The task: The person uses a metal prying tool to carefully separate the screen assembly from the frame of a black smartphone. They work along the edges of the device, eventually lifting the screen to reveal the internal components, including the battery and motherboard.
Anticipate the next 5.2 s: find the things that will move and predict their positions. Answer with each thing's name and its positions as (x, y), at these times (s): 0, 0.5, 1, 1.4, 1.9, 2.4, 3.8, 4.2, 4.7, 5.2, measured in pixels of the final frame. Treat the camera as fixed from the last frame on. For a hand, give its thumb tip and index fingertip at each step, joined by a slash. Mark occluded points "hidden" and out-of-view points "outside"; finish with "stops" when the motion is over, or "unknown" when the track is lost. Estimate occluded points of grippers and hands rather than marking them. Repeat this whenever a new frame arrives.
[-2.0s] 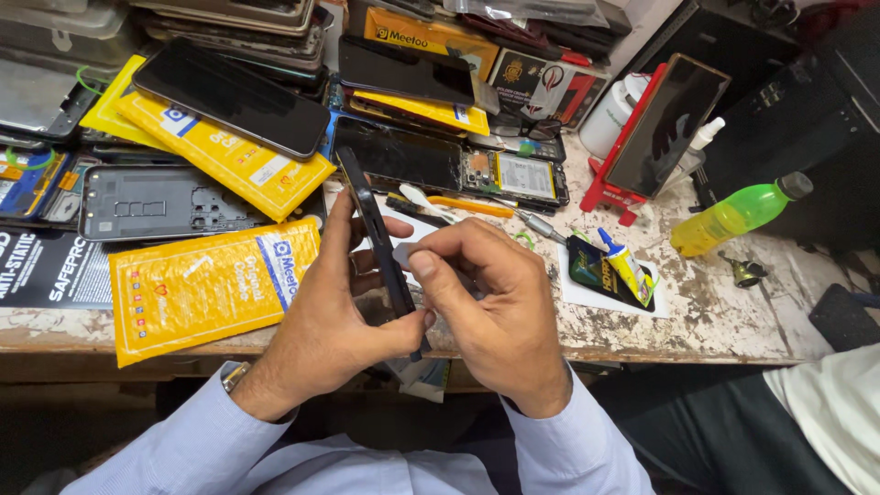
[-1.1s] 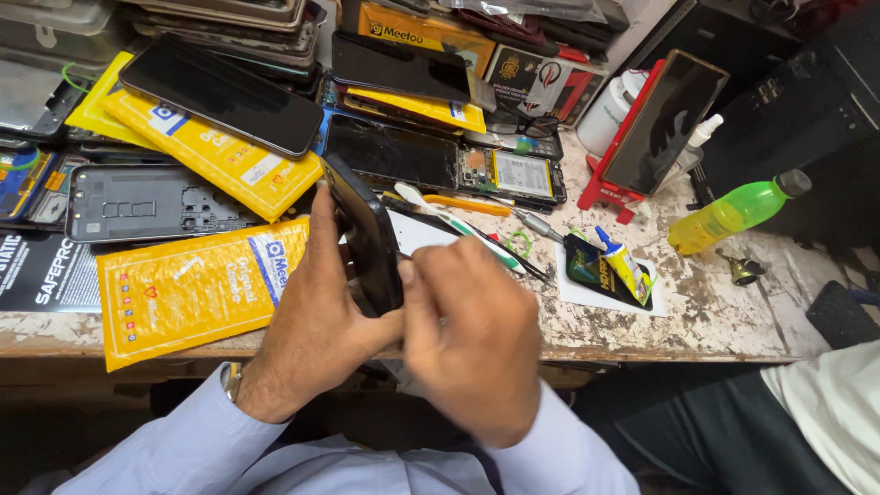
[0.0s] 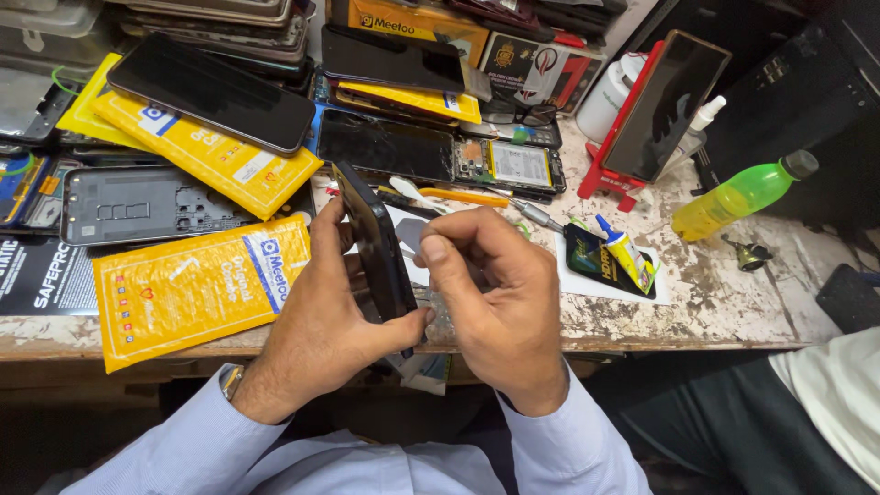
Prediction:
black smartphone: (377, 247) (378, 253) (383, 254) (357, 235) (348, 235) (353, 240) (323, 206) (337, 222) (339, 226) (342, 230)
small metal prying tool: (411, 235) (404, 250) (412, 253) (441, 276) hidden hidden hidden hidden hidden hidden
left hand: (422, 319)/(341, 195) (423, 326)/(338, 191) (423, 330)/(342, 200) (405, 278)/(350, 176) (390, 279)/(346, 173) (388, 285)/(351, 176) (370, 232)/(316, 171) (381, 252)/(325, 171) (381, 262)/(316, 161) (392, 262)/(328, 161)
right hand: (429, 242)/(426, 240) (408, 251)/(400, 259) (421, 260)/(428, 263) (422, 297)/(428, 251) (408, 318)/(389, 249) (413, 320)/(401, 257) (401, 310)/(407, 267) (414, 315)/(412, 255) (414, 307)/(407, 253) (420, 314)/(415, 260)

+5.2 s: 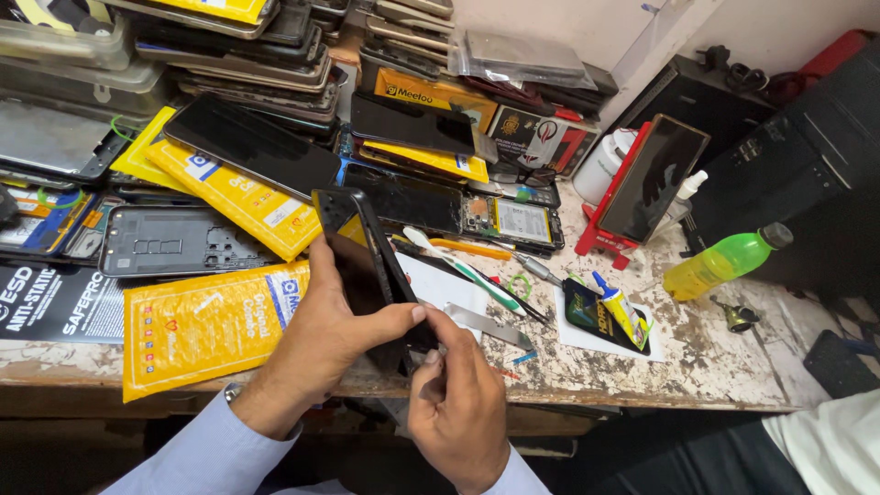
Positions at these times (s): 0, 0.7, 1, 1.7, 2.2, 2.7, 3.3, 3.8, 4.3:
black smartphone: (371, 278) (405, 273) (408, 273) (408, 275) (409, 276) (389, 268) (395, 273) (396, 279) (383, 281)
small metal prying tool: hidden (499, 282) (485, 272) (471, 267) (473, 257) (463, 260) (451, 263) (448, 259) (443, 264)
left hand: (415, 308)/(363, 218) (434, 330)/(372, 222) (434, 327)/(375, 221) (434, 325)/(367, 227) (437, 323)/(366, 233) (428, 320)/(348, 222) (444, 319)/(361, 231) (447, 333)/(379, 236) (407, 276)/(359, 232)
right hand: (434, 358)/(434, 308) (496, 296)/(496, 289) (488, 285)/(496, 274) (471, 287)/(476, 275) (476, 267)/(486, 264) (465, 271)/(473, 263) (453, 277)/(462, 274) (451, 273)/(458, 265) (448, 277)/(451, 263)

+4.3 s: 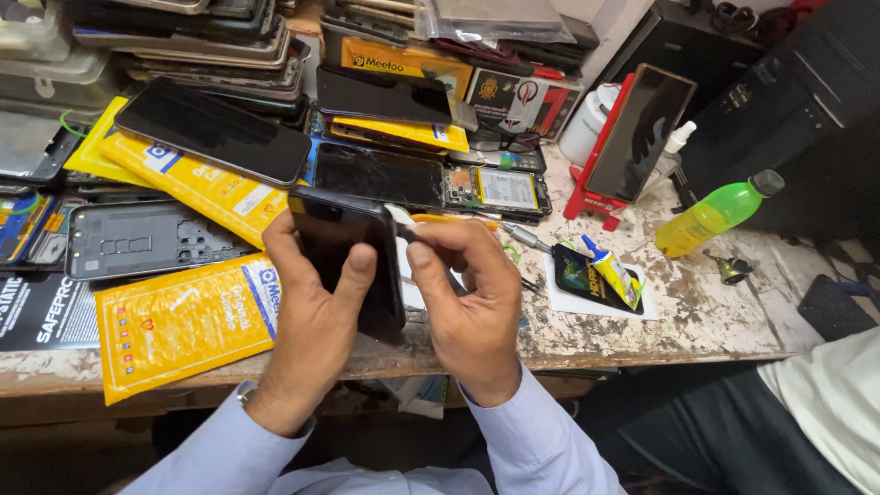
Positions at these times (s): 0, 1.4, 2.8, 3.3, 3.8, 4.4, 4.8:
black smartphone: (349, 258) (359, 260) (359, 270) (377, 268) (383, 263) stops
small metal prying tool: (408, 235) (411, 234) (411, 248) (434, 256) (445, 251) (447, 254) (450, 246)
left hand: (373, 250)/(318, 207) (386, 256)/(354, 241) (394, 278)/(352, 261) (412, 290)/(386, 251) (417, 270)/(384, 250) (422, 269)/(390, 249) (422, 269)/(392, 252)
right hand: (414, 249)/(417, 233) (415, 255)/(426, 242) (411, 256)/(429, 257) (435, 264)/(447, 253) (458, 259)/(453, 238) (457, 259)/(459, 247) (458, 252)/(461, 242)

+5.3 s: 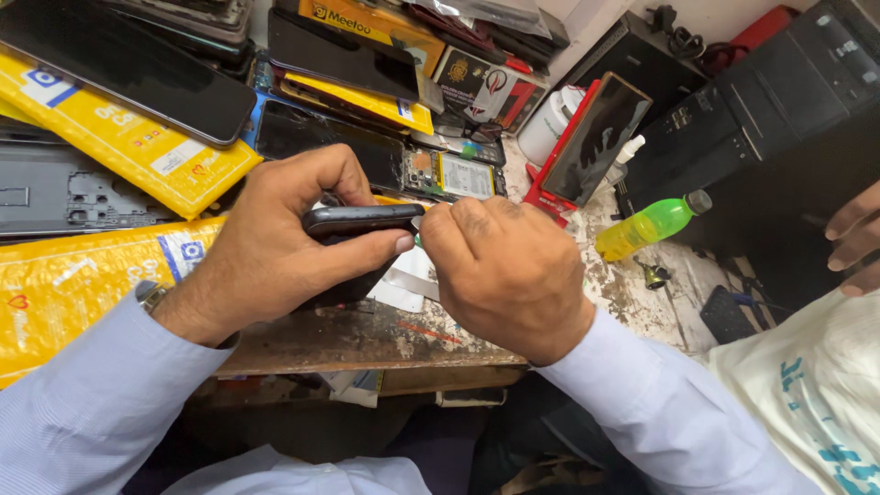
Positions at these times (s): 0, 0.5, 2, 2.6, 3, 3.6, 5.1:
black smartphone: (357, 239) (360, 229) (334, 223) (339, 225) (305, 230) (288, 240) (290, 254)
small metal prying tool: (417, 223) (436, 203) hidden hidden hidden hidden hidden
left hand: (400, 245)/(359, 222) (403, 222)/(378, 195) (356, 230)/(329, 147) (340, 231)/(331, 174) (292, 233)/(323, 158) (172, 177)/(299, 150) (304, 228)/(299, 182)
right hand: (446, 234)/(442, 220) (450, 205)/(442, 206) (402, 281)/(357, 269) (411, 273)/(369, 258) (396, 283)/(377, 251) (336, 323)/(361, 264) (346, 345)/(346, 282)

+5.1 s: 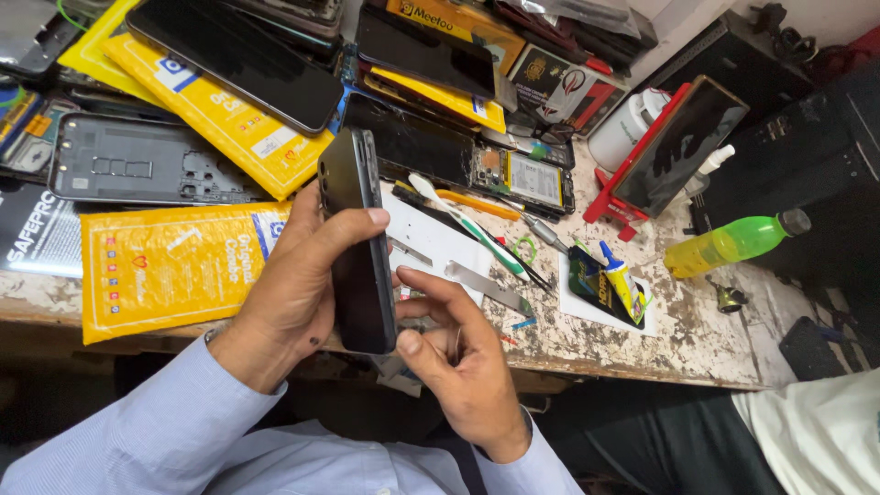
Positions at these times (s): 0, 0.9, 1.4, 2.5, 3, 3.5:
black smartphone: (357, 241) (385, 261) (373, 278) (369, 298) stops
small metal prying tool: hidden hidden (469, 286) hidden hidden (411, 241)
left hand: (375, 218)/(371, 171) (340, 221)/(389, 185) (333, 255)/(365, 201) (370, 278)/(382, 213) (367, 274)/(380, 216) (364, 274)/(375, 214)
right hand: (402, 335)/(405, 273) (434, 339)/(415, 270) (444, 271)/(451, 244) (393, 265)/(395, 236) (384, 270)/(376, 233) (401, 242)/(394, 208)

